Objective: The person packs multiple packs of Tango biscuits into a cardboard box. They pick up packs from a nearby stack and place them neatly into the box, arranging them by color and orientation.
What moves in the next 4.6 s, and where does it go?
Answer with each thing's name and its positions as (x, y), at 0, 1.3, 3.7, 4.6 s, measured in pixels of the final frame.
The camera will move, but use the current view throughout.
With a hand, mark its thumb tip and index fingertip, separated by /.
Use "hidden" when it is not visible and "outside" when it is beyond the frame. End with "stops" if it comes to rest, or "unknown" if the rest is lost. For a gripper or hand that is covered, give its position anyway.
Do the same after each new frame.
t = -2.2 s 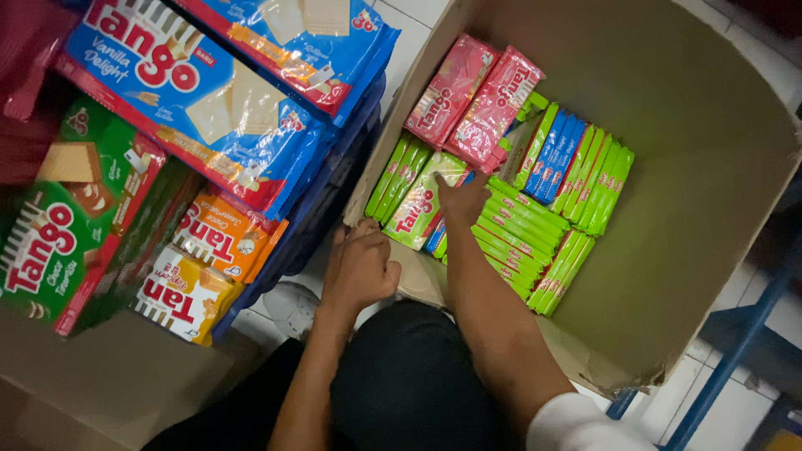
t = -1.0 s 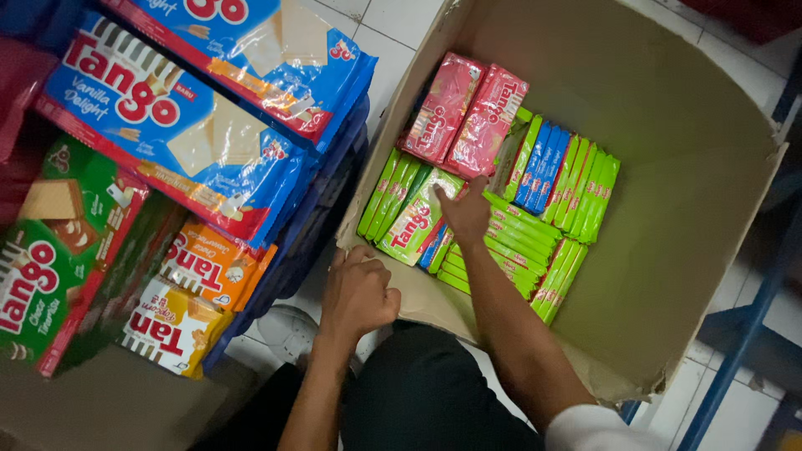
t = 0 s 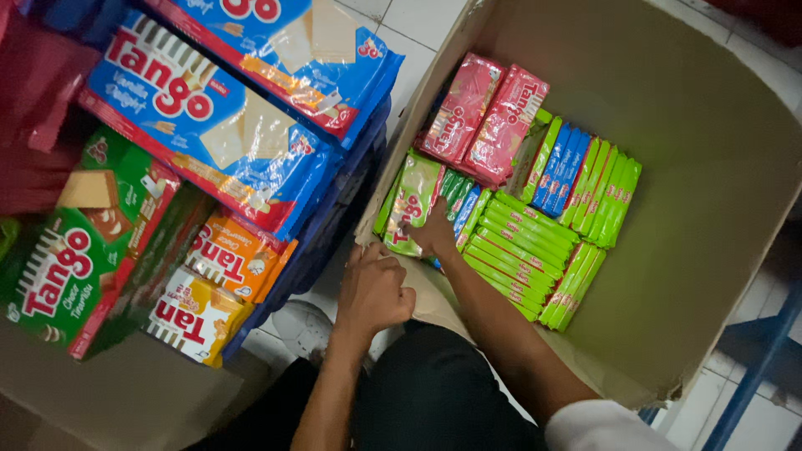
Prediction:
left hand: (404, 292)/(399, 285) (181, 296)/(183, 280) outside (337, 211)/(349, 172)
right hand: (404, 222)/(434, 206) (177, 240)/(153, 236) (139, 226)/(136, 196) (568, 134)/(577, 88)

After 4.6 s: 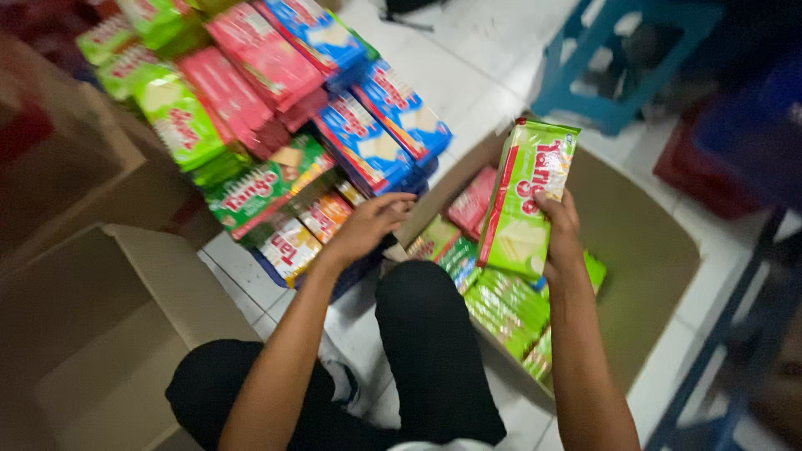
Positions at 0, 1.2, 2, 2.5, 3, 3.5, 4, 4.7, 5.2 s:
stack of lime green Tango packs: (529, 198) (437, 239) (436, 226) stops
stack of lime green Tango packs: (163, 19) (163, 19) (163, 19) (163, 19) (163, 19) (163, 19) (163, 19) outside (143, 18)
left hand: (405, 205)/(415, 191) (407, 286)/(417, 271) (406, 422)/(395, 427) unknown
right hand: (535, 195)/(544, 179) (443, 235)/(455, 241) (342, 219)/(341, 218) (290, 300)/(286, 290) (304, 304)/(301, 301) (304, 260)/(307, 258) (249, 148)/(251, 144) (218, 163)/(223, 164) (262, 206)/(269, 207)

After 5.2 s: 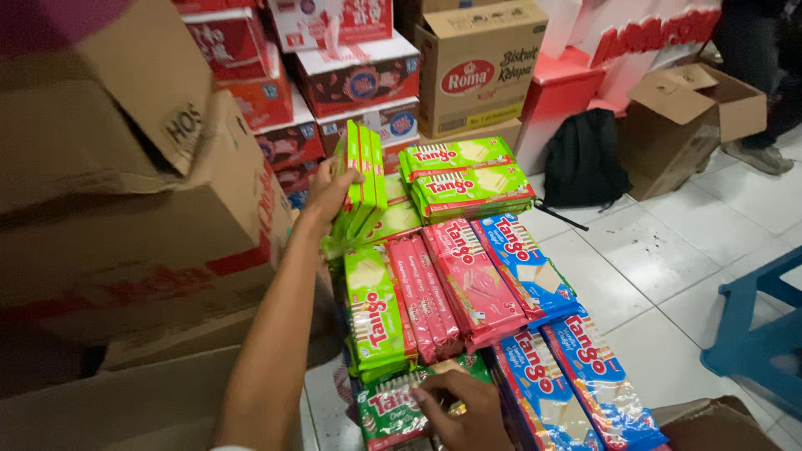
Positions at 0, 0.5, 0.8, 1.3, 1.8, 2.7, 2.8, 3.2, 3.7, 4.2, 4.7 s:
stack of lime green Tango packs: (360, 179) (556, 312) outside outside outside outside stops
stack of lime green Tango packs: (375, 307) (375, 307) (375, 307) (375, 307) (375, 307) (375, 307) (375, 307) (375, 307) (375, 307) (318, 258) (277, 290)
left hand: (363, 178)/(349, 165) (548, 391)/(506, 250) outside/(728, 403) outside outside outside outside (468, 429)/(470, 424) (344, 227)/(315, 204) (344, 228)/(302, 202) (278, 254)/(241, 225)
right hand: (419, 393)/(424, 394) (617, 386)/(618, 271) outside outside outside outside/(634, 438) (642, 439)/(637, 426) (549, 348)/(548, 349) (388, 316)/(391, 323) (370, 325)/(374, 330) (381, 328)/(382, 308)

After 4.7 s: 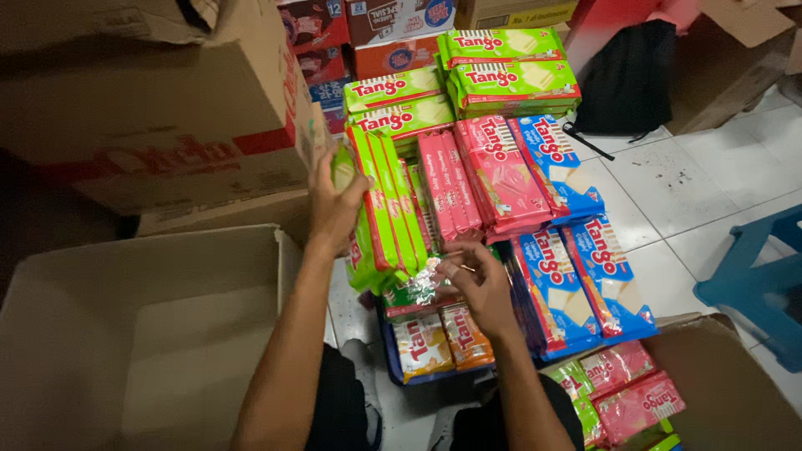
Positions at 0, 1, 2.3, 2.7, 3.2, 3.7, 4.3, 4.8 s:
stack of lime green Tango packs: (380, 210) outside (572, 426) (573, 424) outside outside outside outside
left hand: (373, 180)/(336, 146) outside outside outside outside outside outside outside
right hand: (447, 267)/(447, 251) outside (587, 424)/(591, 442) (571, 422)/(593, 444) outside outside outside outside/(631, 449)

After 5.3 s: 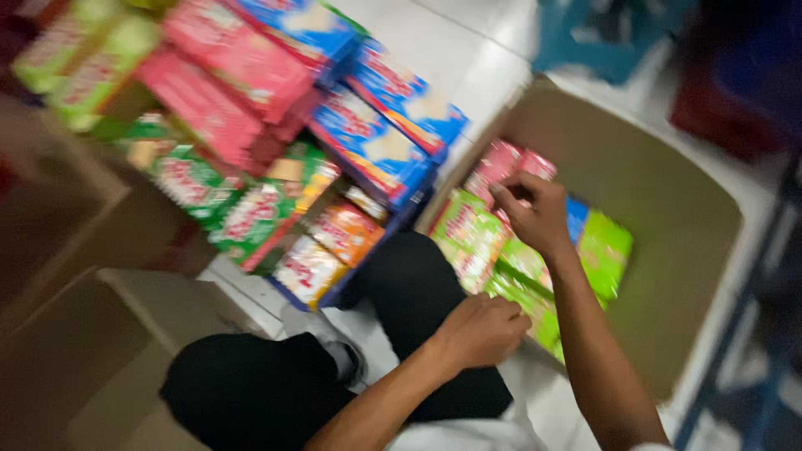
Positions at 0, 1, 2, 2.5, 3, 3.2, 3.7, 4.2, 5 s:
stack of lime green Tango packs: hidden outside outside outside outside outside (311, 15) (631, 235) (523, 307)
left hand: (511, 326)/(508, 327) (265, 39)/(201, 32) outside (212, 3)/outside outside outside (362, 167)/(242, 14) (524, 332)/(525, 291) (489, 328)/(496, 336)
right hand: (490, 186)/(491, 191) (279, 249)/(274, 244) unknown

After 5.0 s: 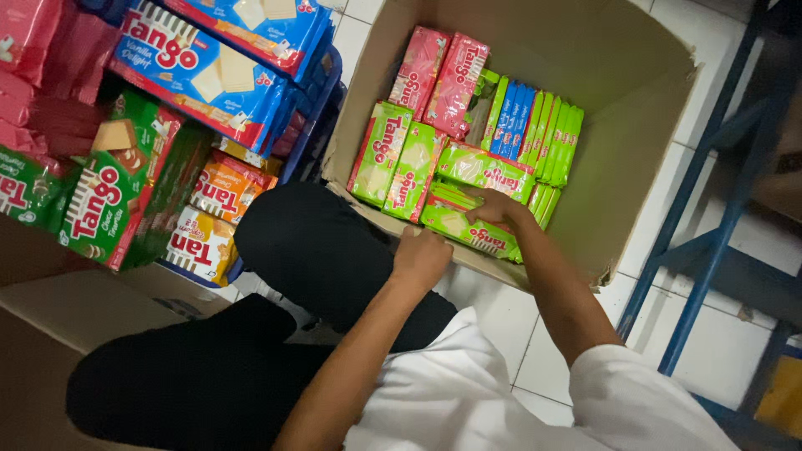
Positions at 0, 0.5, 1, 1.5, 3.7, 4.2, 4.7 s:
left hand: (435, 251)/(443, 258) (439, 256)/(442, 262) (438, 255)/(442, 260) (437, 256)/(441, 258) outside outside (77, 109)/outside
right hand: (466, 222)/(460, 191) (464, 216)/(465, 194) (444, 234)/(447, 202) (463, 194)/(470, 152) unknown

